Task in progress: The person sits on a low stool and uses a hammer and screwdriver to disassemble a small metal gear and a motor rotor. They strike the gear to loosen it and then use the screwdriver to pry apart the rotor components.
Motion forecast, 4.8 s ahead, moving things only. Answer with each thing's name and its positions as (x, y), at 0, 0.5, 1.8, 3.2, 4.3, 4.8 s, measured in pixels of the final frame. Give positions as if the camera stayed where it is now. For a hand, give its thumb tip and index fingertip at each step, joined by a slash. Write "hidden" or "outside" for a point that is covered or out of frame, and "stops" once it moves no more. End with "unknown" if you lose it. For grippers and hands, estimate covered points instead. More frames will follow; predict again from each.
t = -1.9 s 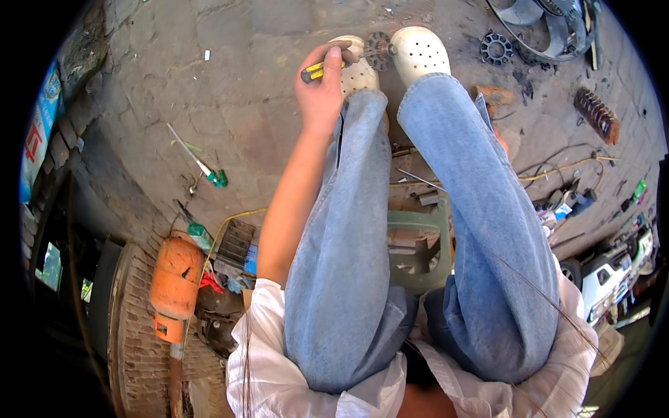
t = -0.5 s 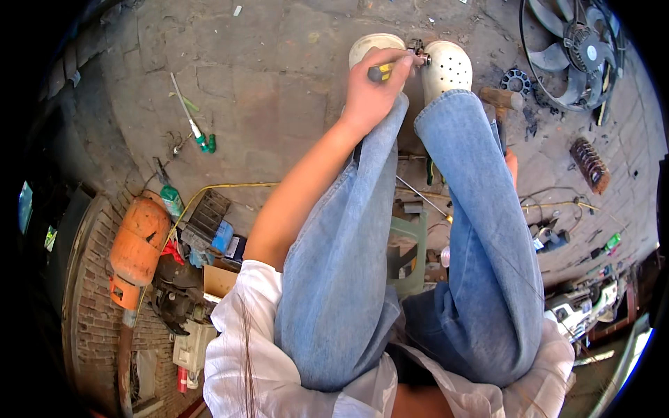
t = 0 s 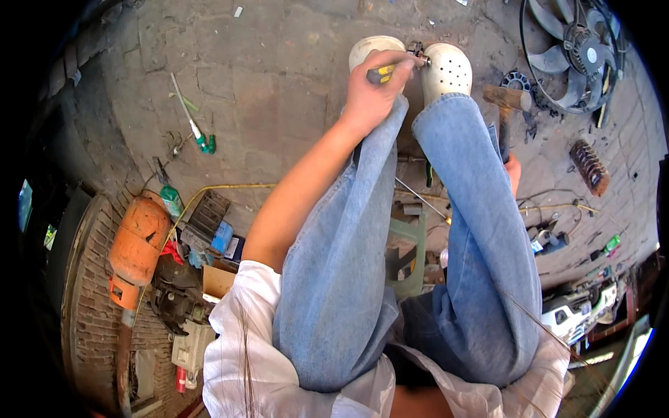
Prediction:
yellow and black screwdriver: (385, 73) hidden (389, 80) (411, 118) (393, 103) (376, 88)
rusty hammer with long handle: (505, 125) (438, 139) (357, 150) (358, 141) (365, 135) (361, 163)
left hand: (413, 63)/(420, 62) (405, 63)/(414, 59) (412, 75)/(418, 73) (429, 126)/(433, 117) (412, 97)/(419, 98) (395, 79)/(406, 76)
right hand: (496, 152)/(498, 160) (468, 196)/(479, 178) (401, 207)/(431, 190) (397, 203)/(425, 181) (403, 195)/(429, 175) (412, 226)/(445, 206)

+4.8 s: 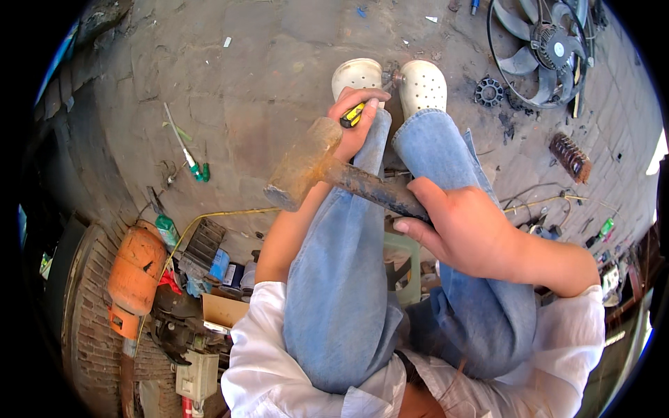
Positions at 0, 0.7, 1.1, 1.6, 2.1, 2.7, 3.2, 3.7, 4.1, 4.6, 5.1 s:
yellow and black screwdriver: (355, 112) (352, 111) (353, 109) (379, 114) (406, 120) (409, 110) (420, 105) (412, 101) (403, 116) (423, 105) (415, 107)
rusty hammer with long handle: (350, 180) (334, 245) (317, 240) (414, 148) (482, 121) stops
left hand: (372, 101)/(381, 98) (372, 100)/(380, 93) (373, 100)/(380, 91) (391, 116)/(393, 101) (409, 142)/(421, 104) (400, 120)/(415, 92) (401, 95)/(386, 54) (398, 90)/(386, 53) (393, 108)/(393, 71) (397, 88)/(390, 55) (387, 93)/(380, 60)
right hand: (401, 231)/(428, 209) (401, 269)/(420, 241) (386, 265)/(394, 228) (453, 197)/(457, 162) (492, 149)/(499, 139) (409, 123)/(418, 94) (420, 120)/(424, 96) (420, 122)/(418, 104) (389, 134)/(404, 99) (416, 115)/(416, 86) (411, 120)/(408, 92)

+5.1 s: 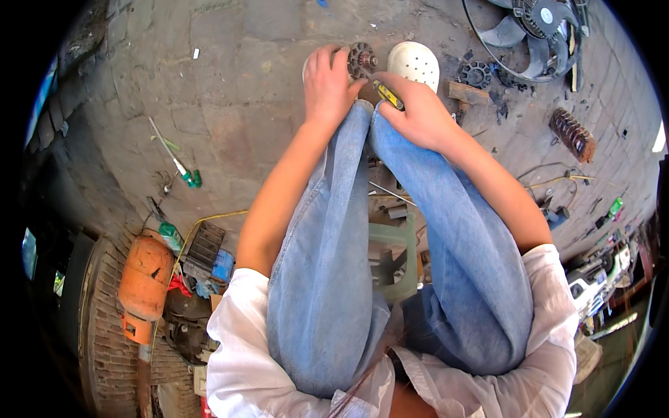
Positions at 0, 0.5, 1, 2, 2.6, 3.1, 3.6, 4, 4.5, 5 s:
yellow and black screwdriver: (387, 94) (403, 94) (414, 101) (411, 101) (405, 92) (398, 89) (401, 90) (400, 82) (409, 91) (411, 82)
small toothed metal motor rotor: (361, 60) (372, 67) (366, 65) (365, 64) (353, 59) (348, 62) stops
left hand: (361, 82)/(349, 49) (366, 83)/(368, 45) (366, 84)/(366, 45) (368, 80)/(352, 49) (359, 79)/(344, 43) stops
right hand: (383, 108)/(379, 78) (400, 103)/(391, 77) (412, 113)/(403, 83) (411, 112)/(400, 79) (409, 105)/(396, 74) (401, 102)/(389, 70) (401, 100)/(390, 72) (393, 92)/(389, 70) (401, 93)/(397, 73) (404, 87)/(398, 69)

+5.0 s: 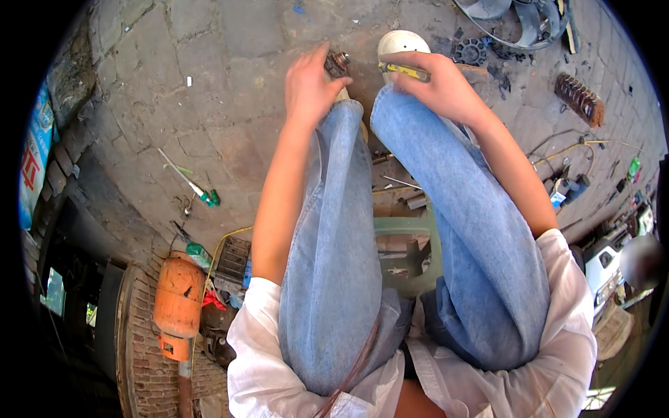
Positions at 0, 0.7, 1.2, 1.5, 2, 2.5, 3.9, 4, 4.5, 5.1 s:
yellow and black screwdriver: (401, 70) (372, 85) (392, 64) (393, 67) hidden hidden (403, 58) (400, 72) (373, 104) (351, 102)
small toothed metal motor rotor: (337, 64) (338, 64) (347, 58) (352, 57) (355, 55) (350, 52) (346, 61) stops
left hand: (348, 79)/(327, 44) (348, 82)/(326, 44) (360, 74)/(335, 39) (362, 71)/(341, 46) (361, 66)/(340, 47) (363, 59)/(336, 47) (356, 81)/(330, 40) (354, 81)/(329, 42) (379, 116)/(373, 85) (360, 107)/(357, 88)
right hand: (395, 77)/(386, 60) (376, 92)/(381, 82) (400, 74)/(389, 58) (399, 77)/(393, 63) (382, 89)/(383, 75) (366, 86)/(368, 73) (384, 64)/(384, 39) (379, 79)/(382, 54) (358, 80)/(368, 80) (368, 46)/(372, 51)

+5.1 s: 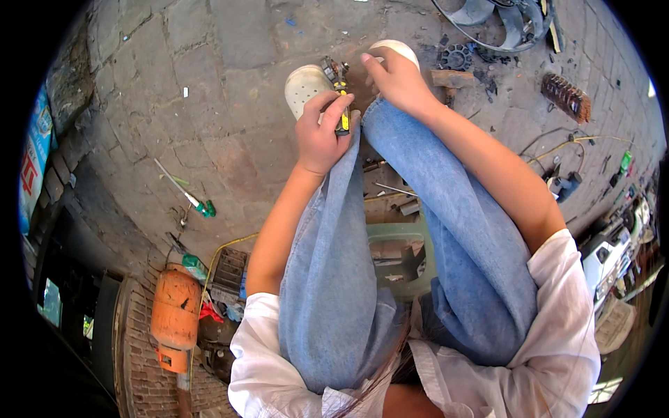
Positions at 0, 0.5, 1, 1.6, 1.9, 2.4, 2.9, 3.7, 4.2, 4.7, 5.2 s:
yellow and black screwdriver: (343, 111) (319, 103) (323, 101) (327, 110) (319, 105) (315, 102) (315, 77) (329, 75) (326, 86) (329, 71) (332, 55)
rusty hammer with long handle: (451, 92) (451, 92) (451, 92) (451, 92) (451, 92) (451, 98) (449, 96) (451, 78) (313, 252) (312, 397) (356, 407)
left hand: (351, 115)/(348, 96) (334, 102)/(323, 88) (336, 103)/(329, 86) (337, 109)/(330, 95) (329, 104)/(321, 93) (323, 98)/(317, 89) (332, 71)/(325, 67) (342, 68)/(343, 61) (344, 78)/(346, 71) (349, 68)/(348, 60) (347, 57)/(339, 44)
right hand: (358, 57)/(362, 61) (348, 70)/(365, 74) (346, 69)/(353, 73) (395, 69)/(393, 63) (456, 116)/(467, 118) (441, 125)/(455, 124) (440, 122)/(454, 119) (462, 105)/(469, 125) (385, 251)/(415, 208) (397, 204)/(422, 181) (432, 198)/(442, 194)

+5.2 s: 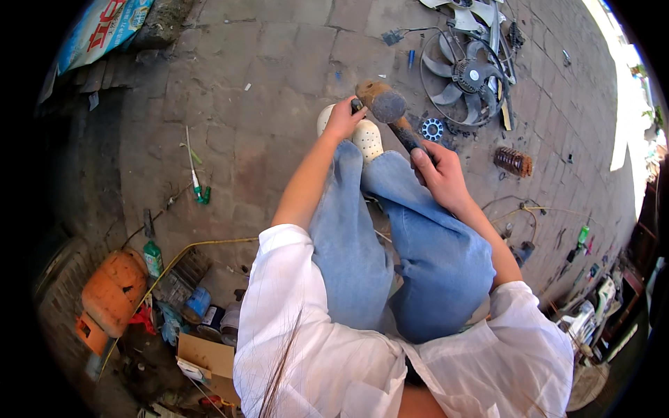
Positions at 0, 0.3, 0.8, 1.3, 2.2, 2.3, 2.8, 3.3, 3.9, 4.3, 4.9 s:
yellow and black screwdriver: (356, 106) (359, 114) (357, 124) (344, 121) (336, 117) (335, 117) (347, 122) (345, 123) (360, 127) (350, 129) (335, 130)
rusty hammer with long handle: (402, 129) (408, 84) (379, 89) (362, 113) (357, 101) (355, 104) (352, 109) (326, 136) (340, 95) (336, 89) (344, 80)
left hand: (365, 109)/(363, 100) (369, 118)/(367, 110) (366, 125)/(368, 118) (356, 119)/(360, 114) (348, 112)/(350, 110) (347, 113)/(351, 111) (358, 120)/(361, 117) (357, 121)/(361, 119) (362, 122)/(365, 120) (356, 128)/(355, 117) (352, 129)/(352, 120)
right hand: (412, 151)/(416, 168) (414, 147)/(418, 162) (385, 183)/(397, 176) (368, 186)/(381, 178) (373, 181)/(383, 173) (372, 187)/(381, 176) (368, 186)/(381, 179) (359, 195)/(366, 180) (364, 149)/(374, 159) (367, 156)/(375, 159) (381, 154)/(387, 155)

